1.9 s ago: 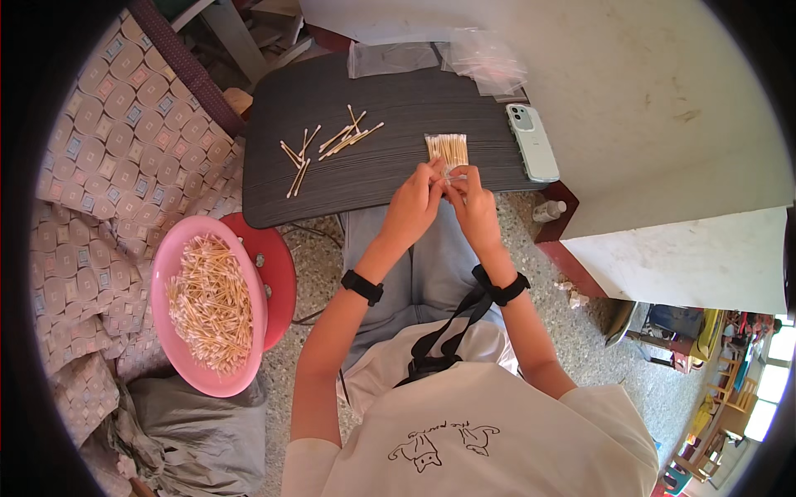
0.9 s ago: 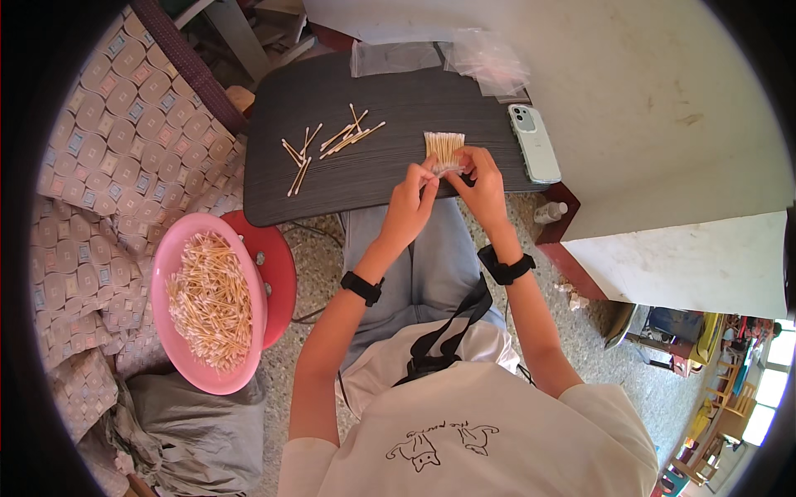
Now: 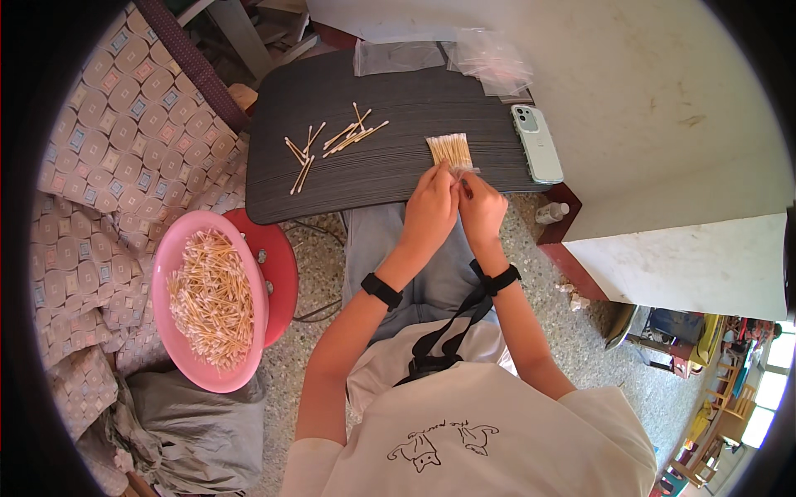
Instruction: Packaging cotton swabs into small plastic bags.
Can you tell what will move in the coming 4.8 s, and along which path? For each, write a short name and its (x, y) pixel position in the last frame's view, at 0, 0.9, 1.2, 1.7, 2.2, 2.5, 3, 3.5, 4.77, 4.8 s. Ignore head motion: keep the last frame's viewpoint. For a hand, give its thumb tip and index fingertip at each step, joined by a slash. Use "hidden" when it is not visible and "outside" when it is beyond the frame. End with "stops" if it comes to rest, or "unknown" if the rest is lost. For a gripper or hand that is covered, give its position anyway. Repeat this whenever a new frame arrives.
small clear plastic bag of cotton swabs: (451, 154) (451, 155) (452, 155) (450, 157) (450, 158) (450, 155) (462, 140) stops
small bunch of cotton swabs: (345, 138) (345, 138) (345, 138) (345, 138) (345, 138) (345, 138) (345, 138) (354, 135) (369, 148) (369, 148)
left hand: (456, 186)/(449, 168) (453, 182)/(444, 181) (454, 184)/(446, 175) (447, 187)/(441, 183) (451, 189)/(444, 170) (445, 183)/(440, 159) (461, 173)/(451, 145) (357, 159)/(341, 138) (354, 175)/(364, 149) (354, 175)/(364, 149)
right hand: (459, 181)/(463, 185) (461, 198)/(468, 202) (455, 184)/(463, 185) (456, 181)/(458, 151) (454, 179)/(453, 157) (451, 172)/(453, 147) (461, 157)/(471, 132) (447, 157)/(440, 136) (389, 154)/(388, 151) (389, 153)/(387, 151)

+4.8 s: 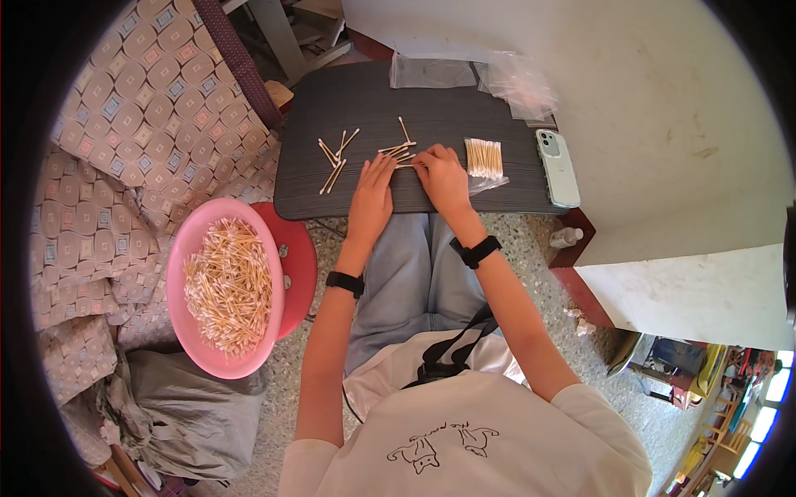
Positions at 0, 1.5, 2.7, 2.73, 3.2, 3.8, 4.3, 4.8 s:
small bunch of cotton swabs: (400, 158) (403, 167) (408, 181) (410, 181) (405, 184) (406, 186) (436, 210) (467, 227)
left hand: (382, 182)/(394, 158) (384, 186)/(398, 163) (392, 178)/(386, 158) (393, 182)/(388, 159) (396, 190)/(400, 178) (398, 190)/(394, 185) (425, 217)/(429, 204) (456, 230)/(460, 225)
right hand: (417, 165)/(416, 163) (420, 163)/(405, 148) (428, 182)/(421, 160) (426, 184)/(420, 161) (417, 188)/(411, 179) (421, 191)/(419, 189) (447, 213)/(447, 207) (475, 235)/(473, 232)

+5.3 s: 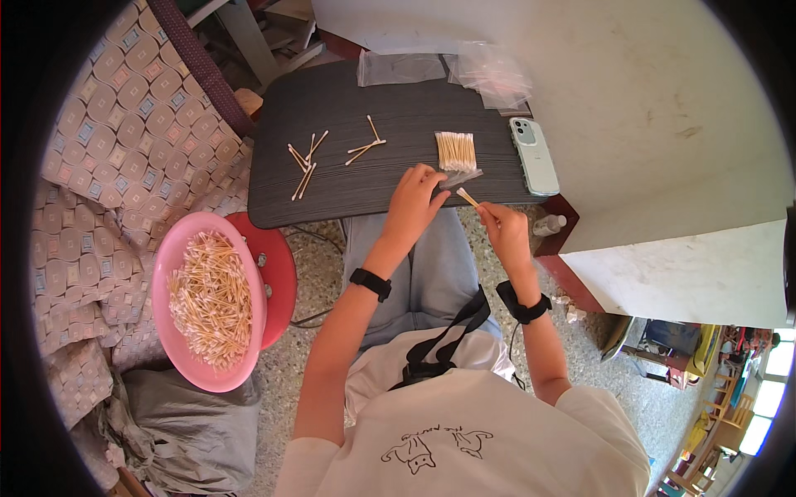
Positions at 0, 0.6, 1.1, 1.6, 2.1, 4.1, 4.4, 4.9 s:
left hand: (448, 192)/(442, 183) (458, 192)/(454, 188) (457, 189)/(454, 183) (455, 192)/(455, 174) (455, 193)/(459, 170) (451, 188)/(447, 184) stops
right hand: (480, 210)/(480, 208) (472, 203)/(469, 203) (474, 192)/(475, 187) (468, 188)/(469, 185) (466, 181)/(468, 182) (462, 182)/(463, 165) (462, 184)/(463, 168) (463, 180)/(461, 172)

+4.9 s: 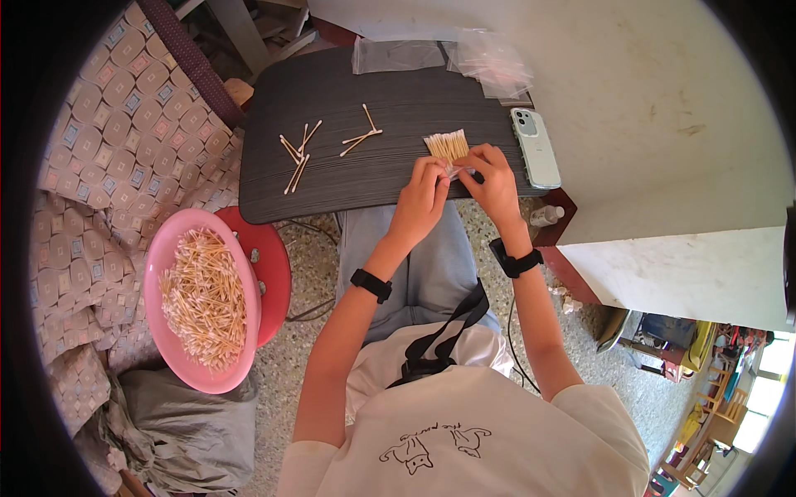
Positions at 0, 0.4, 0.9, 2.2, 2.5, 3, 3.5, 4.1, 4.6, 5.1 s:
small bunch of cotton swabs: hidden hidden hidden (360, 138) (360, 138) (360, 138) (360, 138) (362, 149) (365, 154) (366, 154)
left hand: (447, 179)/(443, 174) (448, 179)/(446, 175) (446, 179)/(444, 173) (450, 182)/(449, 156) (450, 189)/(437, 147) (447, 183)/(434, 144) (359, 157)/(352, 135) (312, 182)/(300, 158) (313, 177)/(296, 157) (310, 181)/(296, 163)
right hand: (463, 171)/(460, 163) (460, 174)/(456, 164) (463, 174)/(455, 156) (463, 174)/(461, 149) (469, 177)/(468, 154) (481, 177)/(481, 163) (418, 181)/(410, 153) (372, 151)/(364, 138) (361, 135)/(357, 129) (379, 139)/(370, 139)

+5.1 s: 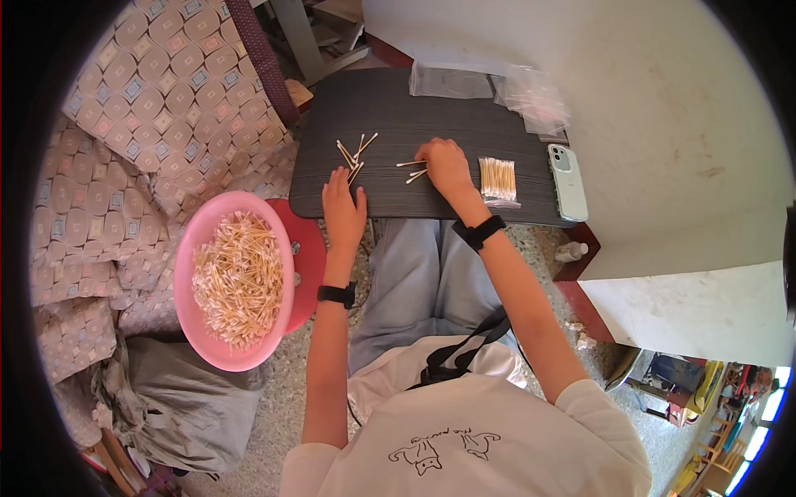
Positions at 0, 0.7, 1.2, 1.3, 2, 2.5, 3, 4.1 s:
small bunch of cotton swabs: (415, 170) (423, 179) (424, 176) (421, 178) (425, 181) (427, 181) (423, 180) (417, 186)
left hand: (359, 188)/(347, 169) (404, 189)/(409, 165) (406, 181)/(406, 158) (411, 191)/(411, 168) (414, 218)/(413, 194) (416, 204)/(409, 185) (398, 186)/(396, 164) (395, 162)/(401, 146)
right hand: (427, 159)/(419, 157) (430, 184)/(432, 153) (431, 178)/(428, 156) (433, 188)/(424, 168) (443, 206)/(429, 190) (437, 193)/(436, 188) (430, 180)/(432, 158) (429, 177)/(419, 162)

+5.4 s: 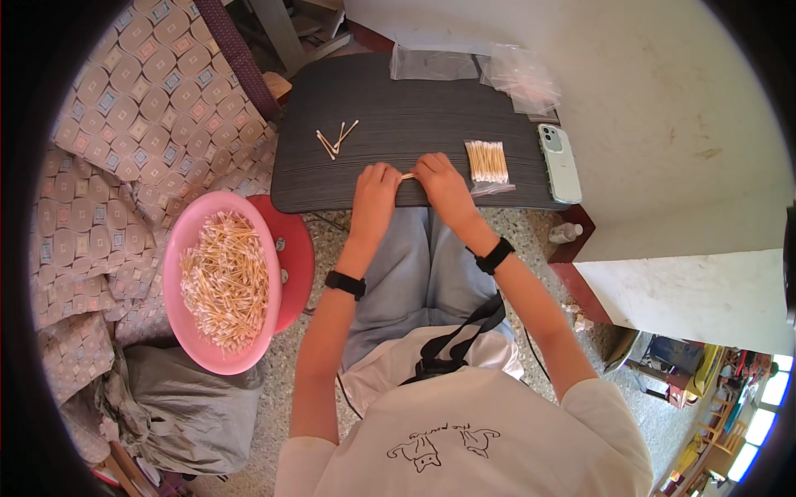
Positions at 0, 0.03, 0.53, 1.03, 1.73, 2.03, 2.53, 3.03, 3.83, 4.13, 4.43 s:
small bunch of cotton swabs: (407, 176) (407, 176) (408, 177) (426, 204) (442, 237) (453, 239) (480, 232) (499, 203) (499, 192) (498, 187) hidden
left hand: (401, 179)/(398, 175) (401, 179)/(397, 175) (399, 179)/(395, 176) (414, 214)/(418, 199) (428, 237)/(432, 235) (442, 246)/(447, 234) (471, 231)/(470, 233) (482, 193)/(477, 188) (492, 193)/(489, 182) (491, 197)/(497, 178) (490, 194)/(496, 177)
right hand: (422, 180)/(416, 173) (422, 180)/(417, 173) (423, 181)/(419, 174) (437, 205)/(432, 201) (455, 249)/(452, 233) (463, 245)/(461, 235) (486, 244)/(485, 233) (508, 217)/(509, 214) (504, 202)/(503, 201) (500, 194)/(500, 197) (496, 190)/(495, 198)

